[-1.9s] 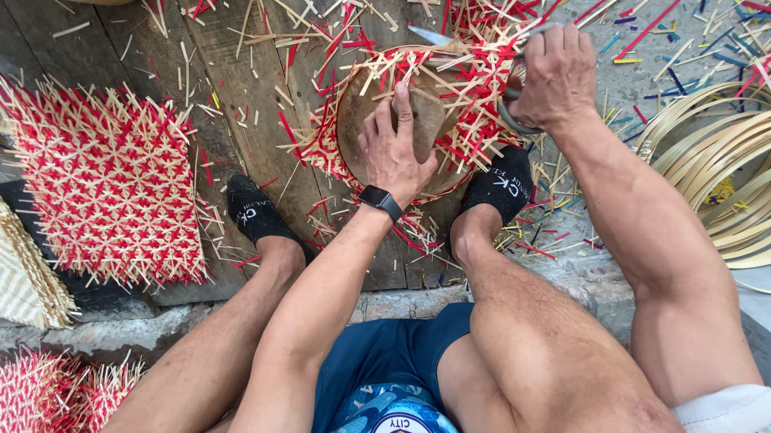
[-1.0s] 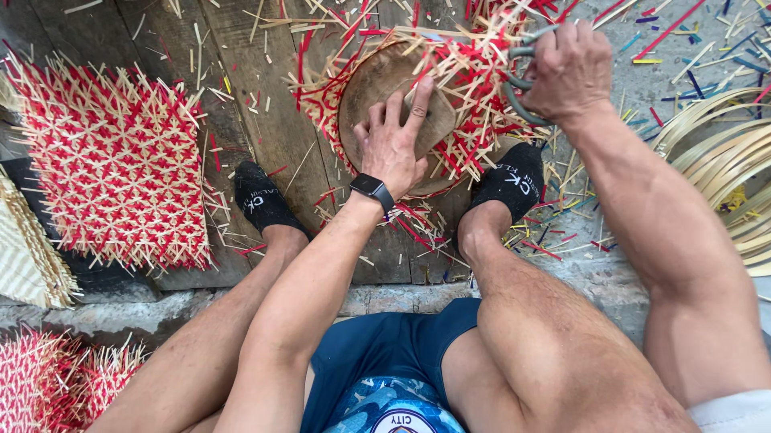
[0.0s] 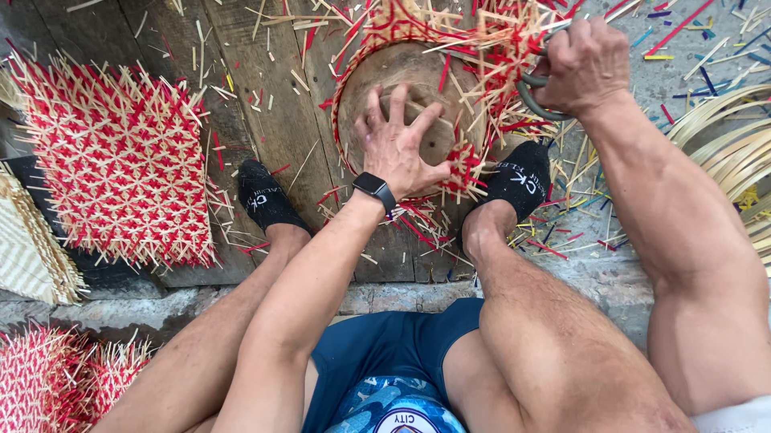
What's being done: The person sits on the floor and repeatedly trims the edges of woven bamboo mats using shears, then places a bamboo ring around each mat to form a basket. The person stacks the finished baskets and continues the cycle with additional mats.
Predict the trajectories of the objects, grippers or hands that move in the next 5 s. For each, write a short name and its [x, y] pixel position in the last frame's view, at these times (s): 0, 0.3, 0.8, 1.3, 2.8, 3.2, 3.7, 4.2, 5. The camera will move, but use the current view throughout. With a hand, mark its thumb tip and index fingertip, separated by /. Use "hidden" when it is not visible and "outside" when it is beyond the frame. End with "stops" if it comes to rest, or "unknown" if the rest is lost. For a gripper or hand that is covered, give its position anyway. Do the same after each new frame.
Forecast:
large metal shears: [512, 60] [493, 63] [484, 62] [504, 60] [483, 65] [584, 27] [597, 41] stops
round wooden mold with handle: [410, 118] [411, 118] [411, 121] [411, 119] [410, 132] [408, 133] [418, 140] [415, 136] [417, 93]
red woven bamboo basket with rim: [412, 114] [413, 116] [412, 123] [413, 121] [410, 133] [408, 134] [418, 140] [415, 136] [417, 93]
left hand: [447, 169]/[439, 108] [441, 181]/[446, 118] [421, 191]/[445, 137] [443, 154]/[415, 82] [406, 185]/[458, 132] [416, 120]/[405, 68] [418, 60]/[408, 50] [344, 132]/[343, 133] [385, 171]/[383, 156]
right hand: [543, 70]/[560, 55] [501, 72]/[539, 43] [533, 49]/[550, 42] [545, 62]/[558, 49] [519, 77]/[541, 51] [572, 53]/[615, 32] [475, 115]/[479, 115] [484, 142]/[487, 139] [479, 132]/[472, 129]

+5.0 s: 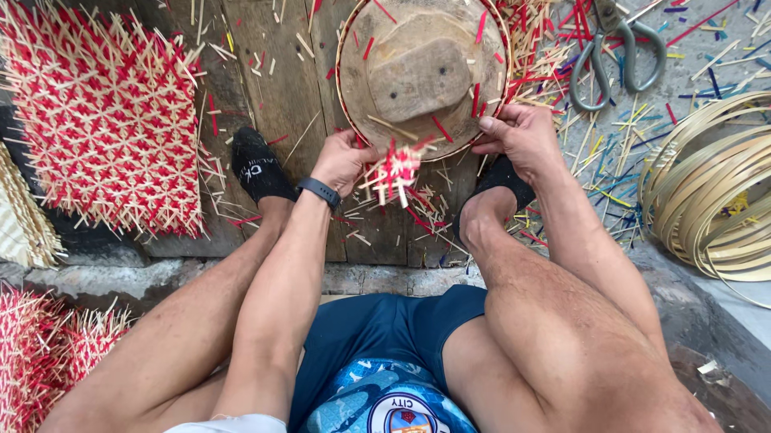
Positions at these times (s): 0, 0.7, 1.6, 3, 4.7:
round wooden mold with handle: [422, 72] [416, 70] [455, 49] hidden [430, 66]
red woven bamboo basket with rim: [422, 72] [415, 71] [424, 28] [392, 49] outside
left hand: [383, 151]/[382, 136] [354, 124]/[343, 119] [391, 108]/[374, 65] outside outside
right hand: [482, 118]/[475, 115] [477, 120]/[475, 116] [424, 125]/[482, 23] [493, 132]/[492, 122] [511, 113]/[509, 104]

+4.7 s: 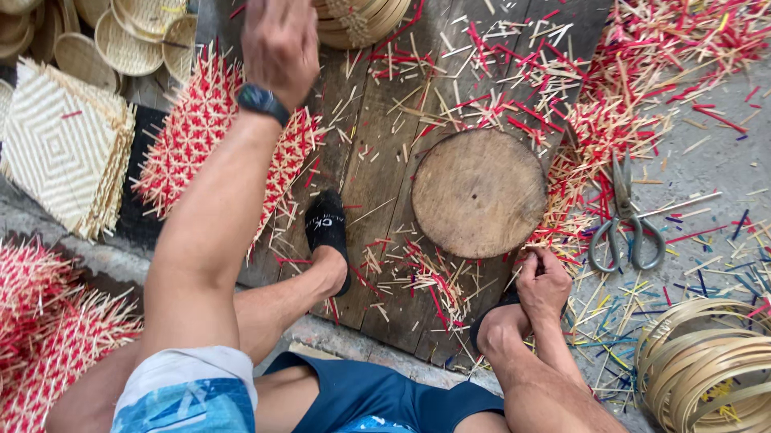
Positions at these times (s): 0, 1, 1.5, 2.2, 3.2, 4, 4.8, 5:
red and cream woven bamboo mat: [223, 150] [260, 144] [380, 167] [481, 186] [463, 169] [486, 200] stops
bamboo ring: hidden hidden hidden hidden outside [719, 367] [476, 313] [482, 301]
left hand: [305, 18]/outside [224, 120]/[222, 119] [375, 220]/[380, 214] [427, 250]/[478, 196] [400, 236]/[450, 178] [544, 263]/[589, 218] [445, 127]/[429, 199] [463, 140]/[442, 197]
right hand: [532, 253]/[531, 246] [538, 248]/[537, 243] [556, 241]/[543, 233] [537, 238]/[542, 234] [665, 387]/[705, 403] [737, 415]/[759, 408] [440, 239]/[453, 222] [458, 212]/[479, 202]

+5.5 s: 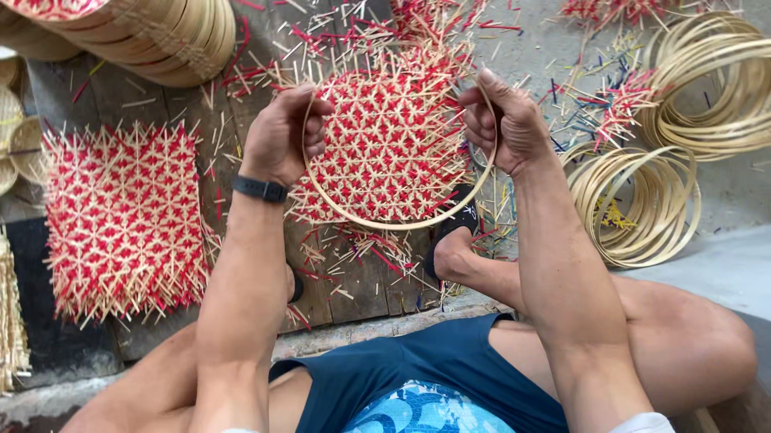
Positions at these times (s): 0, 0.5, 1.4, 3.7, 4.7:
red and cream woven bamboo mat: [379, 144] [379, 144] [379, 144] [366, 130] [368, 112]
bamboo ring: [401, 144] [380, 116] [372, 153] [376, 149] [372, 109]
left hand: [304, 89]/[313, 109] [281, 82]/[293, 106] [316, 159]/[305, 152] [362, 86]/[365, 90] [381, 112]/[362, 84]
right hand: [487, 73]/[463, 102] [485, 78]/[463, 106] [431, 137]/[429, 118] [352, 221]/[355, 169] [604, 52]/[621, 63]

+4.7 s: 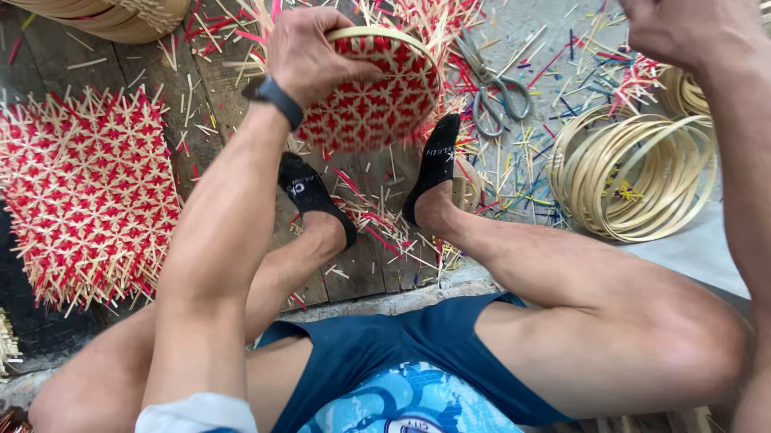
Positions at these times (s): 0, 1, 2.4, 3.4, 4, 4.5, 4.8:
large metal shears: [488, 84] [491, 113] [444, 100] [438, 98] [426, 93] stops
round wooden mold with handle: hidden [360, 120] [365, 128] [368, 136] [368, 141] stops
red and cream woven bamboo mat: [361, 87] [367, 120] [365, 129] [368, 134] [367, 139] [363, 144] [366, 148]
bamboo ring: [365, 72] hidden [365, 128] [368, 136] [368, 141] stops
left hand: [375, 76]/[353, 41] [390, 168]/[359, 93] [394, 172]/[384, 105] [388, 169]/[361, 99] [377, 184]/[385, 109] [373, 184]/[368, 119] [368, 189]/[382, 128]
right hand: [636, 4]/[652, 16] [490, 157]/[504, 148] [460, 117]/[471, 106] [457, 106]/[476, 94] [444, 112]/[460, 95] [446, 107]/[461, 96] [452, 105]/[465, 94]

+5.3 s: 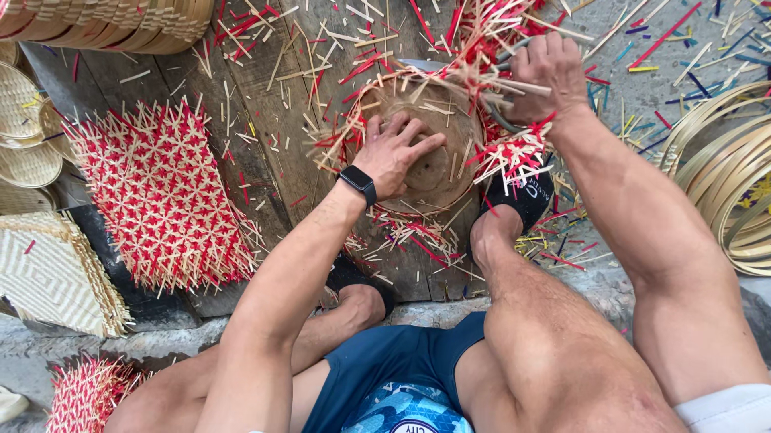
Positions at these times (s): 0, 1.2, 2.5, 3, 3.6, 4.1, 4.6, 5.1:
large metal shears: [482, 77] [489, 77] [499, 84] [666, 141] [612, 3] [503, 97] [576, 54] [576, 54]
round wooden mold with handle: [412, 142] [411, 141] [410, 149] [407, 139] [409, 141] [421, 147] stops
red and cream woven bamboo mat: [412, 142] [411, 141] [410, 149] [407, 139] [409, 141] [421, 147] stops
bamboo ring: [412, 142] [411, 141] [410, 149] [407, 139] [409, 141] [421, 147] stops
left hand: [404, 189]/[445, 136] [437, 157]/[371, 107] [407, 193]/[432, 122] [420, 174]/[408, 101] [418, 180]/[422, 113] [414, 189]/[456, 135] [398, 69]/[392, 87] [395, 71]/[386, 62]
right hand: [519, 71]/[535, 64] [517, 95]/[543, 66] [518, 88]/[541, 77] [616, 159]/[640, 139] [585, 20]/[621, 3] [538, 105]/[554, 96] [529, 112]/[545, 93] [483, 135]/[489, 131]

